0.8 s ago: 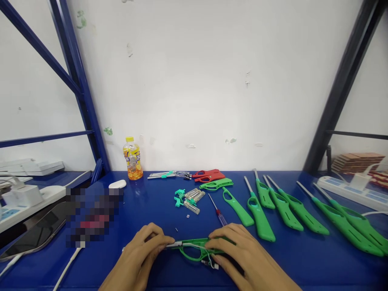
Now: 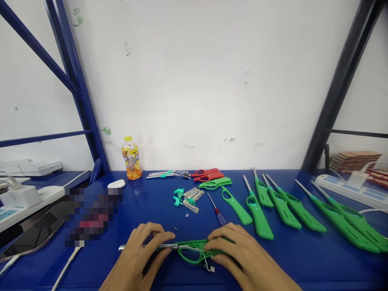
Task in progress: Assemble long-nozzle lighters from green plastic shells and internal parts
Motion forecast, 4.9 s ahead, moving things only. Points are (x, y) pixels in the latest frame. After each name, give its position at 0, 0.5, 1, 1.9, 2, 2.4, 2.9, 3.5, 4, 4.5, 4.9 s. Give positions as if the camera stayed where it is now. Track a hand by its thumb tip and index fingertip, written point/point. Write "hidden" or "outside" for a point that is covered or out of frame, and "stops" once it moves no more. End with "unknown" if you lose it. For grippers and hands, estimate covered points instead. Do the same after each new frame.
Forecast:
metal nozzle tube with teal collar and wires: (164, 246) (156, 245) (154, 245) stops
left hand: (168, 248)/(174, 236) (168, 246)/(180, 243) (168, 246)/(180, 243) (170, 249)/(182, 246) (170, 248)/(183, 245) (171, 248)/(182, 246) (172, 247)/(184, 245) (172, 248)/(183, 245) (170, 248)/(180, 242) (171, 249)/(183, 245) (170, 249)/(181, 248)
right hand: (213, 255)/(204, 255) (214, 255)/(203, 254) (217, 249)/(206, 249) (213, 249)/(215, 258) (213, 247)/(215, 257) (213, 254)/(213, 256) (215, 246)/(214, 253) (213, 250)/(211, 249) (215, 247)/(211, 249) (214, 252)/(211, 247) (214, 252)/(213, 249)

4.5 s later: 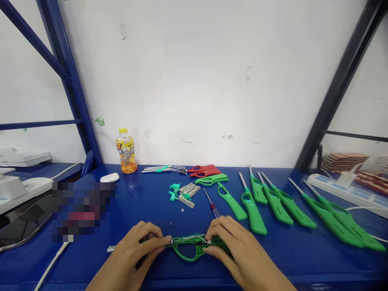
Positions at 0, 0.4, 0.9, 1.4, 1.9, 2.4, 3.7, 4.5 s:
green plastic lighter shell half: (198, 247) (198, 246) (198, 246) (198, 245) (200, 244) (203, 246) (205, 247) (207, 246)
metal nozzle tube with teal collar and wires: (147, 242) (147, 242) (147, 245) (147, 245) (123, 249) (127, 248) (131, 248) (157, 244)
teal plastic trigger: (172, 196) (172, 196) (172, 196) (175, 210) (189, 246) (197, 245) stops
left hand: (166, 243)/(178, 240) (165, 244)/(176, 242) (164, 199)/(175, 192) (168, 203)/(169, 210) (181, 243)/(183, 242) (186, 237)/(191, 242) (195, 246)/(196, 244) (172, 240)/(179, 233)
right hand: (208, 247)/(206, 242) (208, 246)/(208, 243) (209, 245)/(207, 242) (206, 246)/(207, 246) (210, 243)/(207, 245) (208, 245)/(207, 249) (210, 244)/(209, 252) (209, 251)/(205, 240)

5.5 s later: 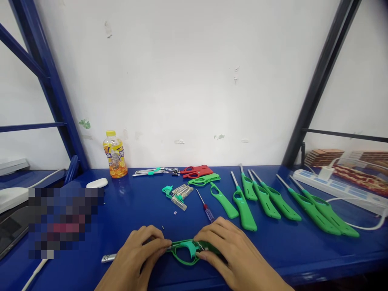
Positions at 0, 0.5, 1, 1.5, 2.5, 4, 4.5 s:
metal nozzle tube with teal collar and wires: (112, 258) (146, 254) stops
clear plastic gas tank: (179, 204) (179, 204) (179, 204) (180, 203) (193, 198) (192, 200) (193, 202)
tiny white plastic clip: (175, 213) (175, 213) (175, 213) (175, 213) (173, 214) hidden (181, 193)
left hand: (164, 243)/(175, 242) (155, 225)/(167, 224) (161, 224)/(170, 218) (163, 218)/(173, 210) (167, 214)/(176, 213) (167, 214)/(180, 217) (183, 182)/(173, 184)
right hand: (199, 253)/(193, 249) (206, 215)/(202, 217) (203, 207)/(201, 208) (191, 216)/(177, 207) (207, 201)/(192, 194) (198, 204)/(189, 197) (193, 205)/(186, 200)

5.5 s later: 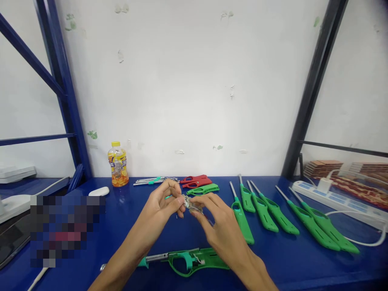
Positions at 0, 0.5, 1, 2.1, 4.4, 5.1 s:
clear plastic gas tank: (194, 208) (196, 207) (191, 204) (190, 207) (225, 215) (203, 212)
tiny white plastic clip: (184, 200) (186, 202) (182, 200) (185, 204) (186, 198) (194, 206)
left hand: (189, 194)/(180, 196) (193, 197)/(189, 199) (188, 197)/(179, 201) (192, 199)/(185, 203) (186, 190)/(180, 191) (195, 197)/(191, 203)
right hand: (194, 210)/(189, 205) (195, 209)/(189, 204) (199, 208)/(189, 204) (194, 211)/(184, 203) (207, 219)/(200, 230) (205, 212)/(194, 206)

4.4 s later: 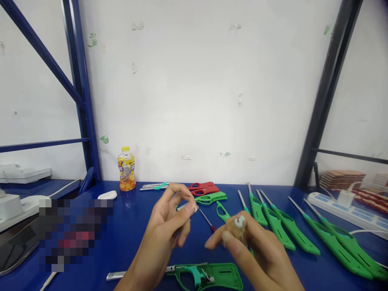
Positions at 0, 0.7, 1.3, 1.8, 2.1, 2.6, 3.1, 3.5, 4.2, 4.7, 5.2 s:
metal nozzle tube with teal collar and wires: (120, 275) (120, 275) (120, 275) (120, 275) (120, 275) (120, 275) (120, 275) (120, 275) (120, 275) (120, 275) (154, 265)
clear plastic gas tank: (238, 228) (213, 222) (209, 223) (208, 224) (208, 225) (207, 225) (223, 229) (207, 245) (210, 237) (207, 250) (205, 253)
tiny white plastic clip: (196, 207) (205, 216) (205, 220) (205, 222) (205, 223) (205, 223) (219, 225) (201, 246) (207, 238) (204, 253) (202, 256)
left hand: (196, 198)/(190, 199) (206, 207)/(202, 212) (210, 211)/(202, 224) (204, 213)/(189, 233) (209, 214)/(187, 234) (214, 213)/(187, 234) (198, 233)/(204, 243) (187, 235)/(195, 240) (191, 249)/(199, 251) (194, 252)/(201, 257) (194, 253)/(205, 259)
right hand: (219, 231)/(210, 242) (215, 223)/(203, 216) (216, 221)/(209, 231) (220, 226)/(212, 234) (221, 229)/(212, 238) (216, 228)/(209, 237) (213, 241)/(230, 246) (213, 260)/(216, 263) (208, 233)/(224, 256) (204, 239)/(227, 265) (202, 242)/(223, 269)

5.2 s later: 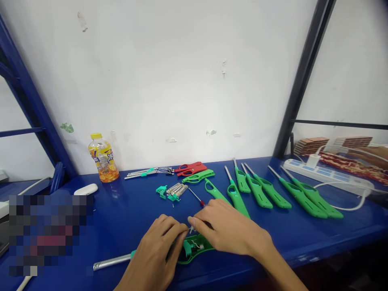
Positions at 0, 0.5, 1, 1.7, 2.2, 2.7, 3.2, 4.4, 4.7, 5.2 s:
metal nozzle tube with teal collar and wires: (132, 256) (132, 256) (131, 256) (134, 254) (134, 255) (114, 261) (163, 239) (164, 240) (164, 241) (119, 249)
clear plastic gas tank: (193, 228) (194, 228) (193, 230) (192, 229) (193, 228) (195, 220) (202, 232) (205, 235) (212, 236) (208, 231)
tiny white plastic clip: (191, 230) (192, 230) (191, 232) (191, 231) (191, 230) (193, 222) (197, 233) (200, 236) (201, 237) (200, 233)
left hand: (182, 230)/(193, 233) (182, 230)/(193, 232) (181, 230)/(192, 234) (182, 229)/(192, 237) (182, 228)/(191, 231) (169, 220)/(177, 219) (156, 237)/(167, 245) (155, 237)/(165, 249) (154, 238)/(166, 248) (170, 240)/(182, 234)
right hand: (190, 219)/(211, 237) (191, 220)/(213, 237) (189, 222)/(211, 239) (190, 222)/(212, 239) (190, 218)/(210, 236) (190, 215)/(199, 225) (196, 233)/(207, 235) (202, 238)/(206, 241) (210, 243)/(203, 242) (207, 234)/(200, 239)

